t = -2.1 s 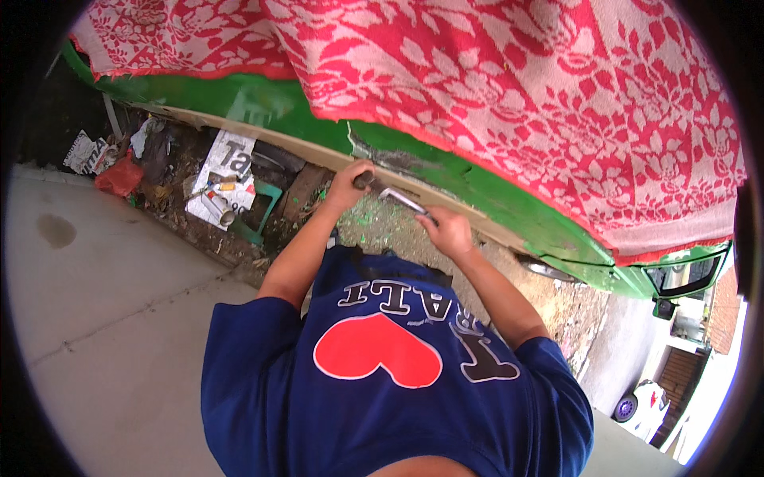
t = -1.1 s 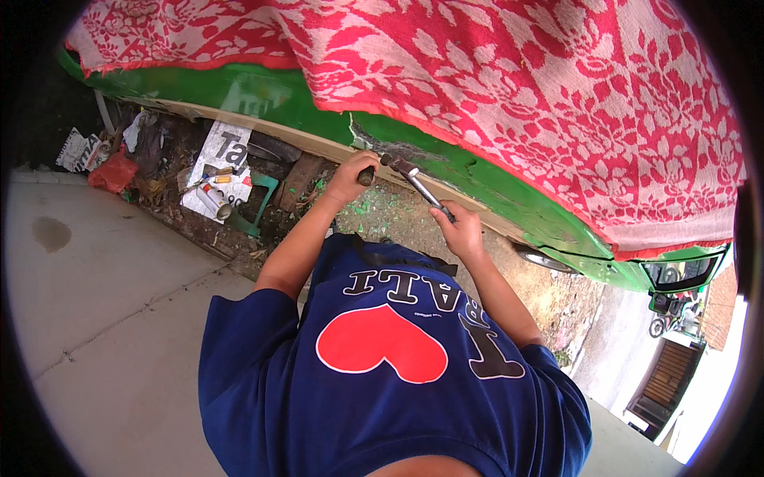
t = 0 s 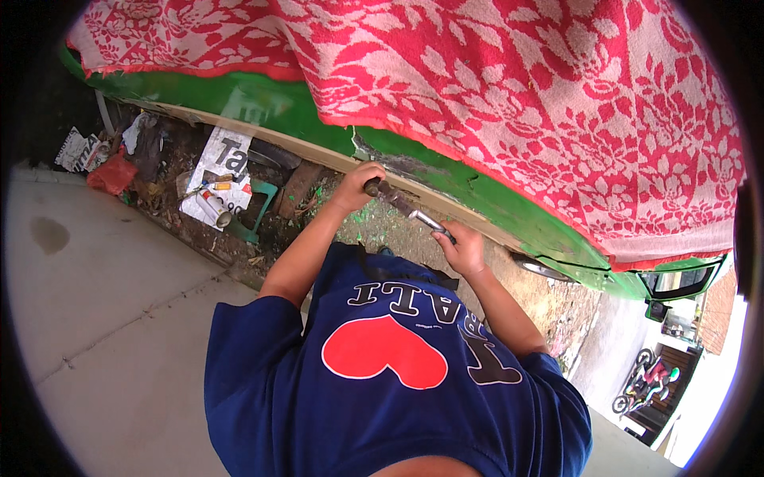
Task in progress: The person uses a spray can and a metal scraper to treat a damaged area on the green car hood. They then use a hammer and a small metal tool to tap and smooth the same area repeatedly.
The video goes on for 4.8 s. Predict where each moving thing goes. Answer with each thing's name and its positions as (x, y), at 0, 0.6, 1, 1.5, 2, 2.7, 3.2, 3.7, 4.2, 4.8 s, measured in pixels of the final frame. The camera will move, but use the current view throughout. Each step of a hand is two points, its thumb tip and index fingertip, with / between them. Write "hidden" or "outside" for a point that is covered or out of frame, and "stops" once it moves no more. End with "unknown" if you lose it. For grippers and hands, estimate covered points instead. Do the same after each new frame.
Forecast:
metal hammer with grey grip: (425, 219) (463, 230) (465, 232) (441, 234) (457, 221) (461, 237) (467, 240) (466, 241) (462, 239) (456, 236)
screwdriver with black and yellow handle: (371, 185) (394, 201) (398, 200) (397, 192) (399, 202) (411, 212) (416, 210) (413, 206) (401, 202) (395, 202)
left hand: (379, 187)/(380, 180) (398, 205)/(400, 197) (403, 199)/(404, 193) (399, 195)/(401, 188) (406, 202)/(405, 197) (411, 213)/(416, 206) (419, 212)/(422, 205) (414, 208)/(418, 201) (405, 202)/(407, 196) (401, 202)/(402, 194)
right hand: (433, 237)/(439, 228) (467, 246)/(473, 242) (469, 247)/(473, 241) (450, 245)/(454, 237) (463, 238)/(468, 232) (467, 253)/(470, 248) (472, 257)/(476, 253) (472, 258)/(476, 254) (469, 255)/(472, 251) (460, 252)/(464, 247)

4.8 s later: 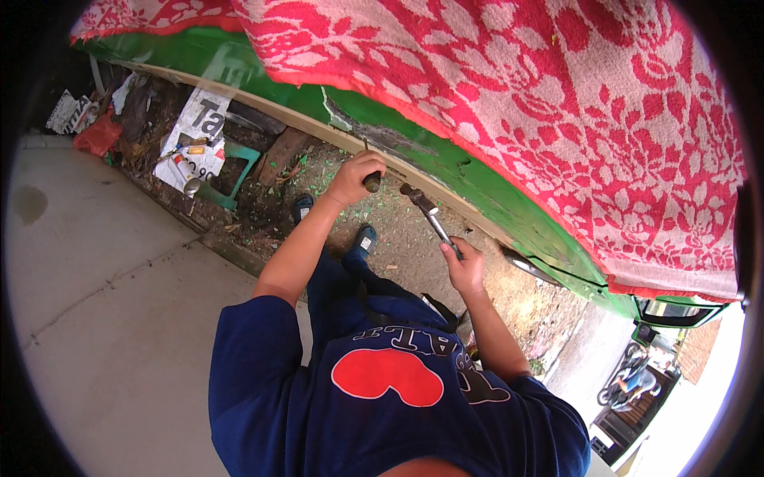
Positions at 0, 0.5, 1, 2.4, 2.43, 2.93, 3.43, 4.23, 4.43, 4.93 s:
metal hammer with grey grip: (438, 227) (431, 223) (427, 210) (444, 219) (444, 221) (441, 220) (420, 220) (436, 215) (427, 211) (335, 175)
screwdriver with black and yellow handle: (371, 180) (360, 172) (338, 140) (373, 184) (373, 184) (373, 179) (377, 175) (368, 171) (350, 177) (254, 198)
left hand: (379, 181)/(380, 172) (370, 174)/(370, 165) (357, 148)/(353, 140) (376, 186)/(381, 178) (376, 186)/(381, 179) (372, 182)/(380, 176) (377, 177)/(383, 171) (367, 173)/(373, 165) (349, 181)/(354, 172) (260, 203)/(252, 192)
right hand: (441, 246)/(446, 241) (435, 243)/(440, 238) (429, 230)/(437, 224) (448, 242)/(456, 237) (449, 243)/(456, 238) (446, 243)/(452, 238) (427, 240)/(434, 234) (438, 236)/(444, 230) (428, 231)/(436, 225) (346, 197)/(353, 188)

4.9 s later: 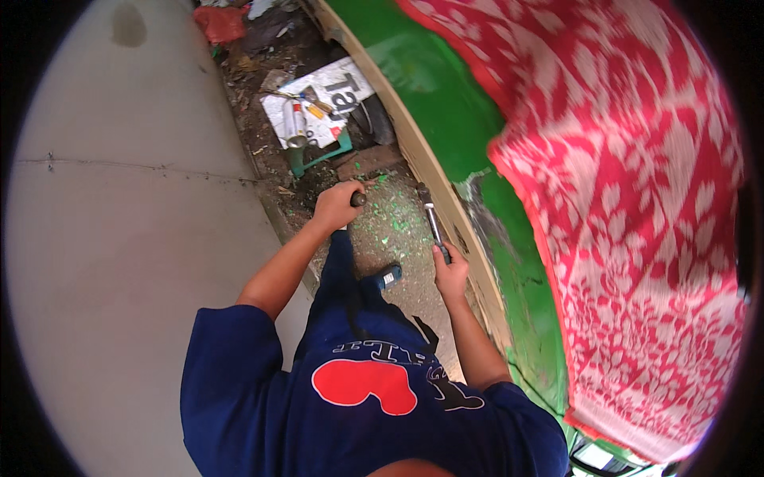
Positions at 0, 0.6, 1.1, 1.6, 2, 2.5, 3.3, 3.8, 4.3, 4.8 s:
metal hammer with grey grip: (433, 225) (349, 110) (344, 100) (374, 161) (423, 241) (474, 299) (477, 266) (459, 252) (379, 234) (381, 233)
screwdriver with black and yellow handle: (358, 198) (290, 131) (281, 132) (336, 172) (411, 244) (469, 278) (485, 252) (480, 241) (478, 265) (475, 250)
left hand: (360, 205)/(360, 192) (291, 142)/(284, 127) (282, 141)/(279, 128) (324, 180)/(331, 166) (394, 246)/(411, 235) (458, 279)/(472, 273) (436, 239)/(433, 237) (454, 218)/(455, 221) (397, 217)/(392, 219) (396, 230)/(395, 231)
right hand: (433, 249)/(440, 244) (356, 125)/(361, 114) (351, 115)/(354, 104) (392, 172)/(390, 171) (431, 247)/(430, 243) (465, 295)/(466, 288) (487, 276)/(476, 277) (482, 264)/(468, 262) (473, 285)/(468, 269) (473, 249)/(467, 255)

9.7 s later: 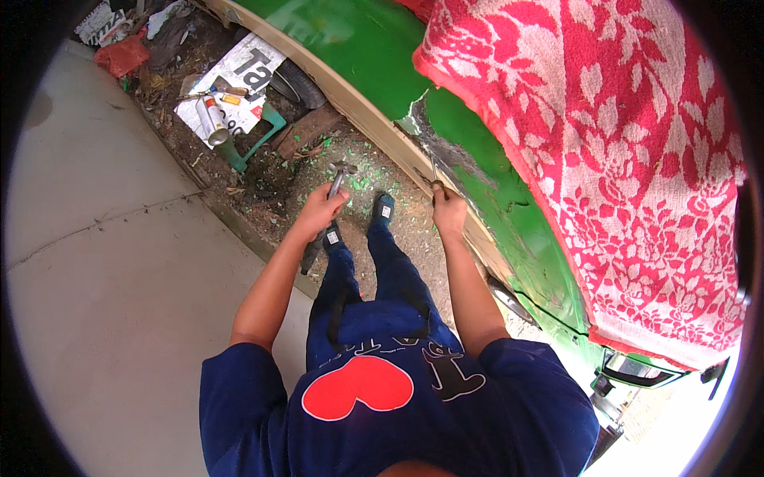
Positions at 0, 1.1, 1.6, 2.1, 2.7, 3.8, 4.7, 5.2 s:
metal hammer with grey grip: (333, 192) (320, 207) (362, 205) (396, 218) (448, 248) (449, 252) (463, 257) (481, 245)
screwdriver with black and yellow handle: (437, 187) (440, 218) (467, 265) (476, 263) (481, 244) (462, 239) (472, 241) (472, 242)
left hand: (349, 195)/(344, 200) (335, 205)/(333, 205) (372, 212)/(375, 203) (403, 229)/(408, 212) (469, 255)/(467, 231) (469, 240)/(460, 232) (479, 235)/(477, 235) (481, 235)/(476, 234)
right hand: (434, 187)/(435, 194) (435, 236)/(440, 218) (465, 285)/(468, 263) (493, 275)/(493, 258) (505, 255)/(499, 245) (504, 247)/(487, 241) (486, 240)/(475, 236) (499, 230)/(490, 227)

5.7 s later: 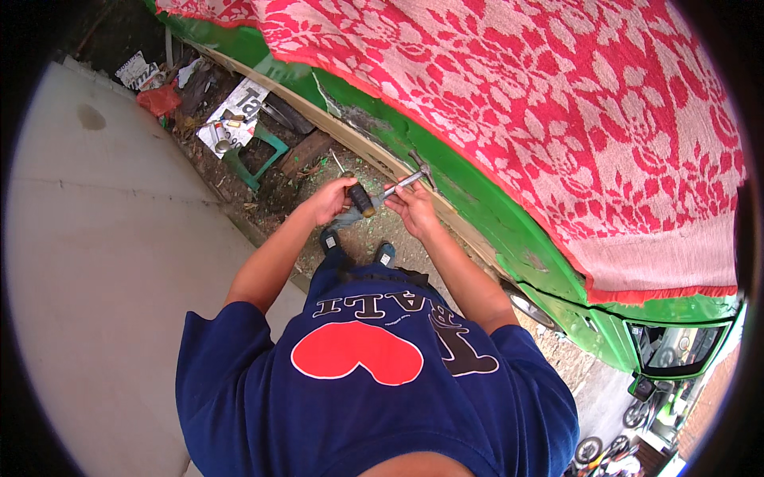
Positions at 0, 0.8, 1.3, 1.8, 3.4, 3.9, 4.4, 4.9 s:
metal hammer with grey grip: (388, 193) (440, 193) (464, 230) (428, 229) (424, 278) (441, 294) (467, 285) (461, 274)
screwdriver with black and yellow handle: (355, 190) (341, 186) (350, 173) (341, 160) (375, 166) (407, 206) (421, 213) (428, 218)
left hand: (354, 177)/(360, 187) (350, 191)/(346, 192) (349, 182)/(346, 176) (339, 167)/(340, 162) (381, 178)/(388, 166) (405, 211)/(416, 207) (412, 216)/(429, 213) (419, 220)/(436, 217)
right hand: (398, 185)/(399, 179) (431, 197)/(436, 181) (460, 241)/(461, 226) (418, 261)/(431, 232) (398, 282)/(396, 291) (413, 302)/(412, 309) (445, 299)/(444, 308) (448, 290)/(447, 296)

